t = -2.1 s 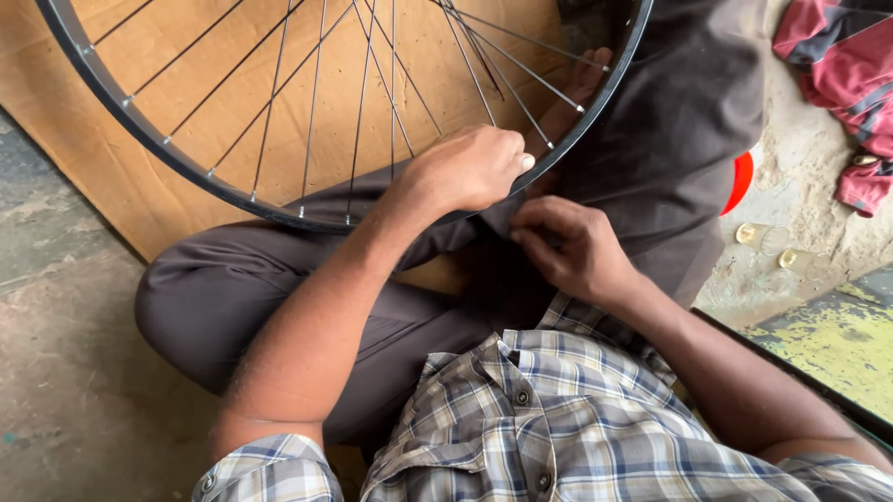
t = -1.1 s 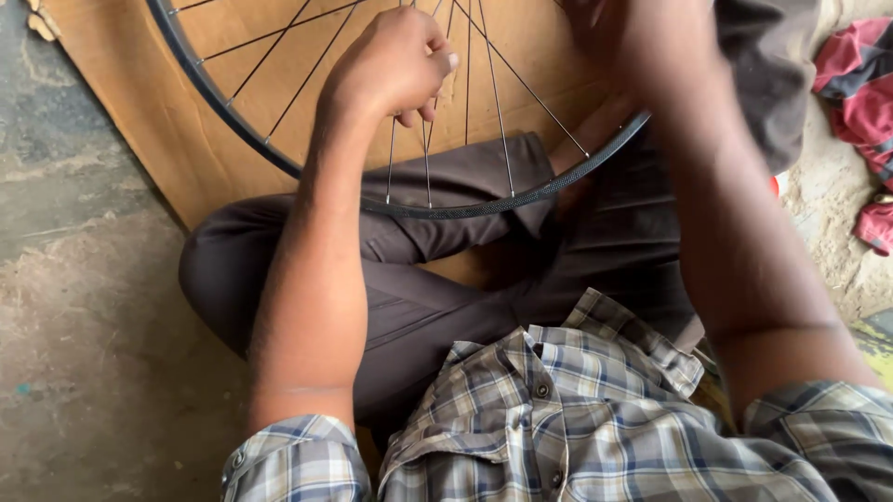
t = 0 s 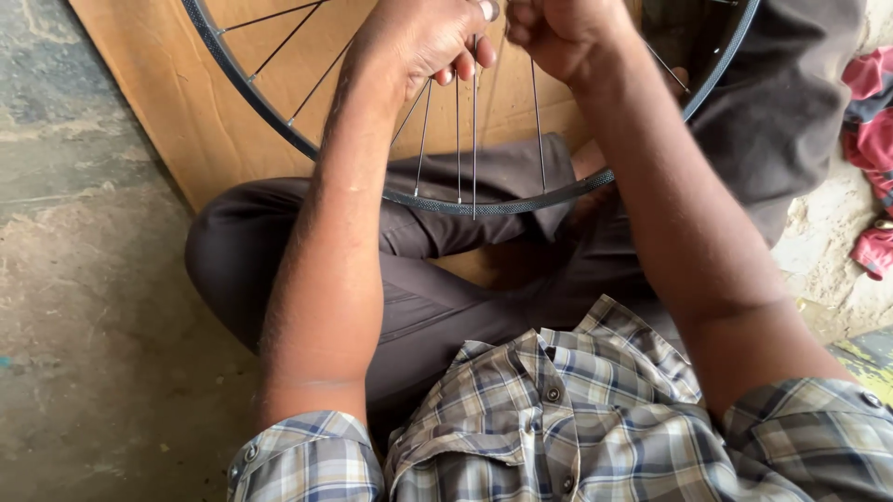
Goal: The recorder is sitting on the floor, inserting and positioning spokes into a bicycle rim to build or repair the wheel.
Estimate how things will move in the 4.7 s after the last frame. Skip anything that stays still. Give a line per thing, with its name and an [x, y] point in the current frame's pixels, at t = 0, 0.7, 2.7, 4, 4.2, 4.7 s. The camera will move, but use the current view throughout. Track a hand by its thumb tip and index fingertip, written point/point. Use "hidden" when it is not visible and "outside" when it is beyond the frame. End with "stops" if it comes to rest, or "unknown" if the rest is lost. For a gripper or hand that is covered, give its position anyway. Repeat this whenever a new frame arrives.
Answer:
black spoked bicycle wheel: [467, 70] [453, 69] [535, 76] [441, 40] [412, 64] [403, 68]
small silver spoke nipple: hidden hidden hidden [620, 194] [630, 155] hidden
left hand: [481, 14]/[489, 25] outside/[477, 8] [558, 112]/[558, 98] [604, 122]/[599, 104] stops

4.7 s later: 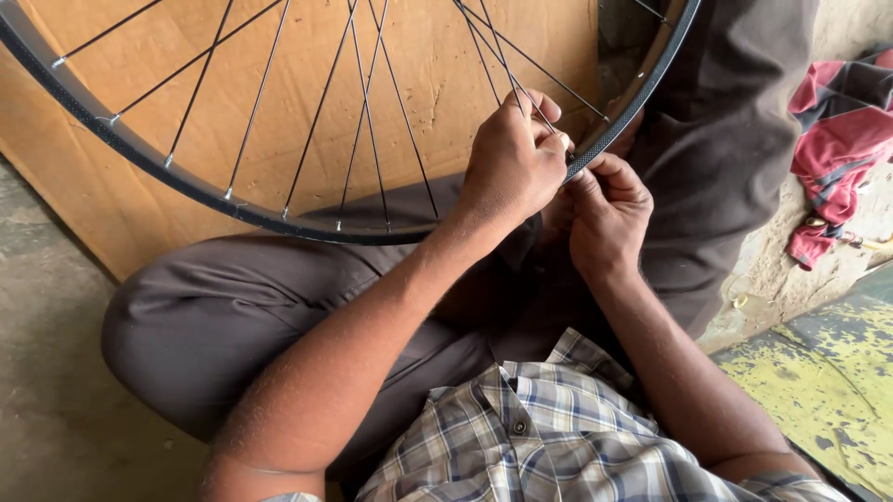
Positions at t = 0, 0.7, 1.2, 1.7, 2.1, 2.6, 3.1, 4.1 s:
black spoked bicycle wheel: [342, 77] [347, 70] [344, 63] [344, 60] [345, 58] [442, 53] [510, 62] outside
left hand: [561, 138]/[549, 118] [562, 137]/[555, 119] [562, 136]/[553, 119] [560, 137]/[551, 118] [562, 142]/[549, 121] [584, 148]/[561, 122] [576, 150]/[554, 120] [566, 157]/[549, 122]

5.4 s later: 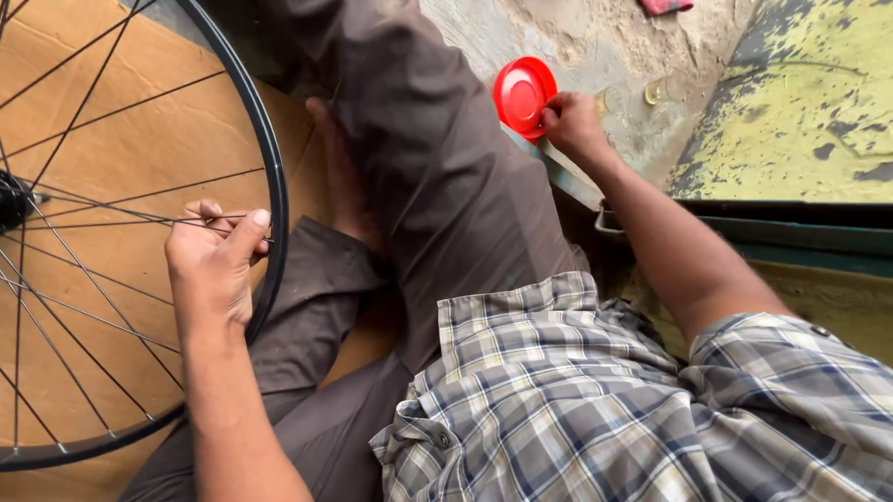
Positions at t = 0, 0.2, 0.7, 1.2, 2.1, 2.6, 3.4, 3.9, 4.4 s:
black spoked bicycle wheel: [63, 209] [30, 230] [46, 328] [51, 343] [53, 339] [31, 334] [63, 313] [65, 305] [67, 307]
small silver spoke nipple: hidden [568, 88] [464, 151] [290, 255] [269, 235] hidden hidden hidden hidden
left hand: [264, 215]/[223, 207] [257, 212]/[222, 217] [216, 273]/[193, 275] [224, 226]/[220, 222] [222, 221]/[213, 216] [227, 236]/[223, 232] [239, 222]/[249, 232] [244, 228]/[253, 239] [246, 227]/[256, 240]
right hand: [549, 113]/[548, 110] [565, 80]/[565, 76] [372, 105]/[373, 116] [300, 255]/[296, 253] [268, 235]/[276, 231] [269, 231]/[264, 221] [264, 248]/[262, 240] [270, 249]/[270, 241] [274, 249]/[271, 238]

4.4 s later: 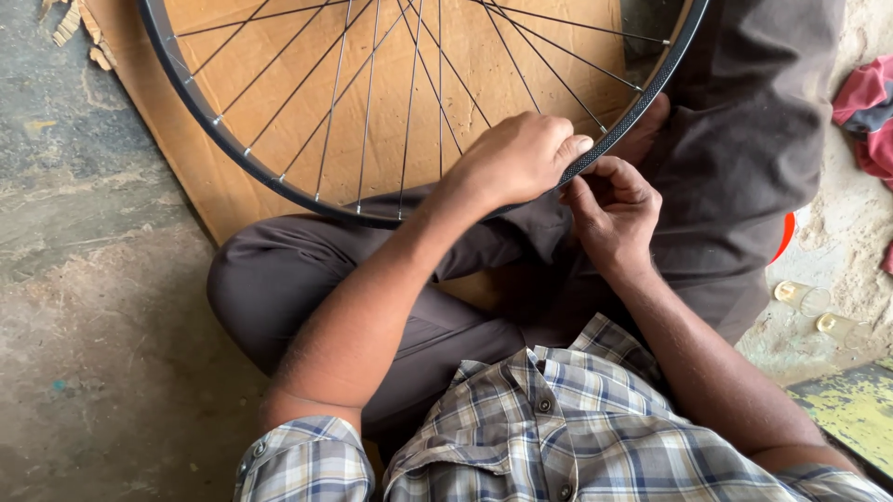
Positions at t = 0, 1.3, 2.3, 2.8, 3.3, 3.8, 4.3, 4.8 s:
black spoked bicycle wheel: [419, 70] [408, 64] [381, 90] [356, 69] [491, 94] [494, 36] [463, 33] [377, 93]
red plastic lid: [786, 234] [786, 234] [786, 234] [786, 234] [786, 234] [853, 291] [840, 234] [781, 225]
left hand: [582, 145]/[561, 158] [538, 173]/[519, 182] [496, 65]/[497, 61] [504, 83]/[511, 89] [540, 140]/[538, 135] [547, 154]/[544, 152] [550, 166]/[550, 164] [559, 140]/[556, 132]
right hand: [571, 176]/[576, 167] [650, 137]/[652, 100] [506, 166]/[516, 163] [515, 217]/[510, 213] [813, 272]/[811, 276] [832, 266]/[832, 255] [817, 237]/[799, 235] [873, 211]/[882, 202]

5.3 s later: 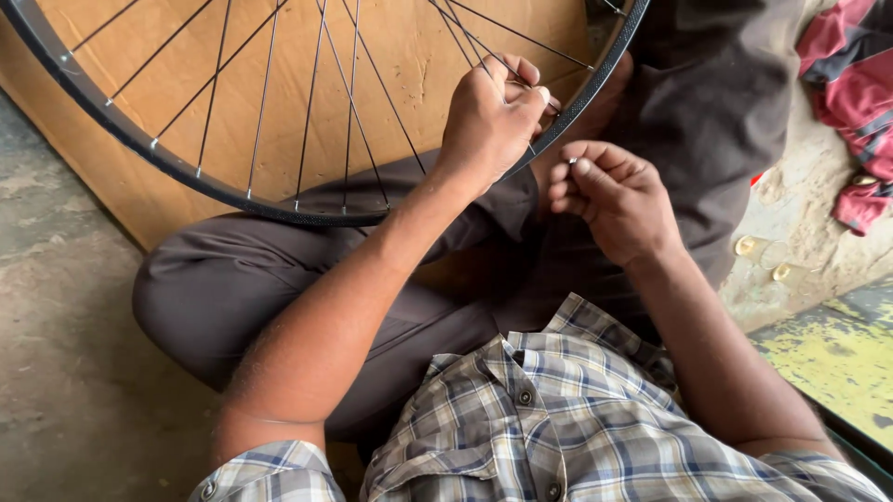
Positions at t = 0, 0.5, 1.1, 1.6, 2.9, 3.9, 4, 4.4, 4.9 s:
black spoked bicycle wheel: [321, 70] [320, 64] [321, 58] [328, 29] [365, 50] [369, 49] [365, 50] [347, 56] [347, 79]
small silver spoke nipple: [572, 162] [578, 123] hidden hidden hidden hidden hidden hidden hidden
left hand: [542, 88]/[536, 80] [541, 91]/[537, 81] [552, 99]/[536, 75] [561, 102]/[529, 78] [565, 104]/[532, 76] [562, 103]/[526, 76] [556, 108]/[521, 78] [500, 129]/[485, 133] [545, 89]/[533, 87]
right hand: [582, 162]/[565, 154] [577, 119]/[586, 125] [568, 122]/[574, 118] [582, 143]/[582, 129] [537, 168]/[534, 164] [499, 200]/[491, 194] [501, 194]/[495, 189] [565, 150]/[548, 139] [544, 200]/[533, 191]

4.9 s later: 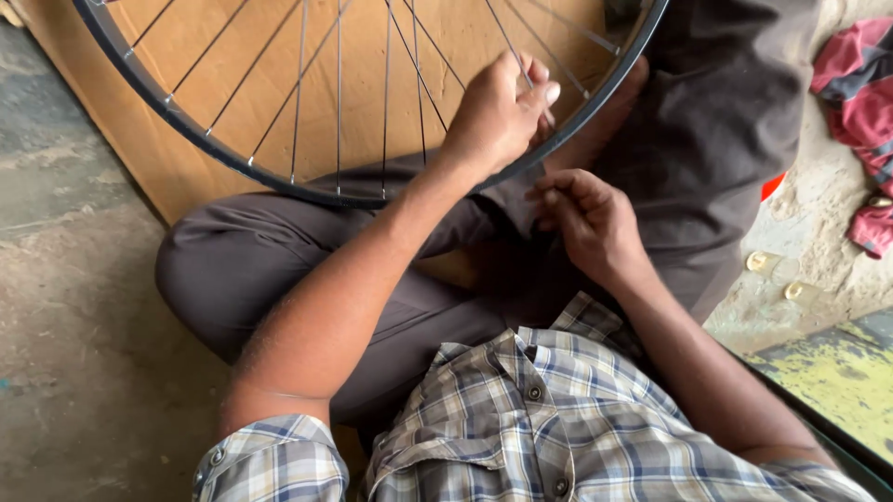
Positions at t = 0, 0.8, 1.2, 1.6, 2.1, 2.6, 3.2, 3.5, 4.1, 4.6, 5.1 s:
black spoked bicycle wheel: [363, 63] [353, 76] [355, 57] [358, 50] [351, 46] [351, 40] [349, 42] [350, 39] outside outside outside
small silver spoke nipple: [574, 154] [570, 132] [558, 138] [559, 136] hidden hidden hidden hidden hidden hidden hidden
left hand: [557, 84]/[545, 83] [551, 76]/[537, 76] [550, 74]/[535, 76] [545, 74]/[534, 75] [546, 77]/[535, 76] [546, 78]/[534, 73] [544, 80]/[532, 74] [542, 80]/[534, 76] [575, 115]/[550, 116] [579, 123]/[554, 130] [582, 127]/[547, 136]
right hand: [550, 195]/[538, 186] [569, 130]/[574, 136] [560, 133]/[562, 138] [558, 134]/[565, 138] [556, 135]/[565, 138] [557, 134]/[567, 140] [560, 137]/[566, 140] [555, 140]/[562, 140] [570, 149]/[570, 143] [566, 158]/[572, 150] [561, 163]/[570, 155]

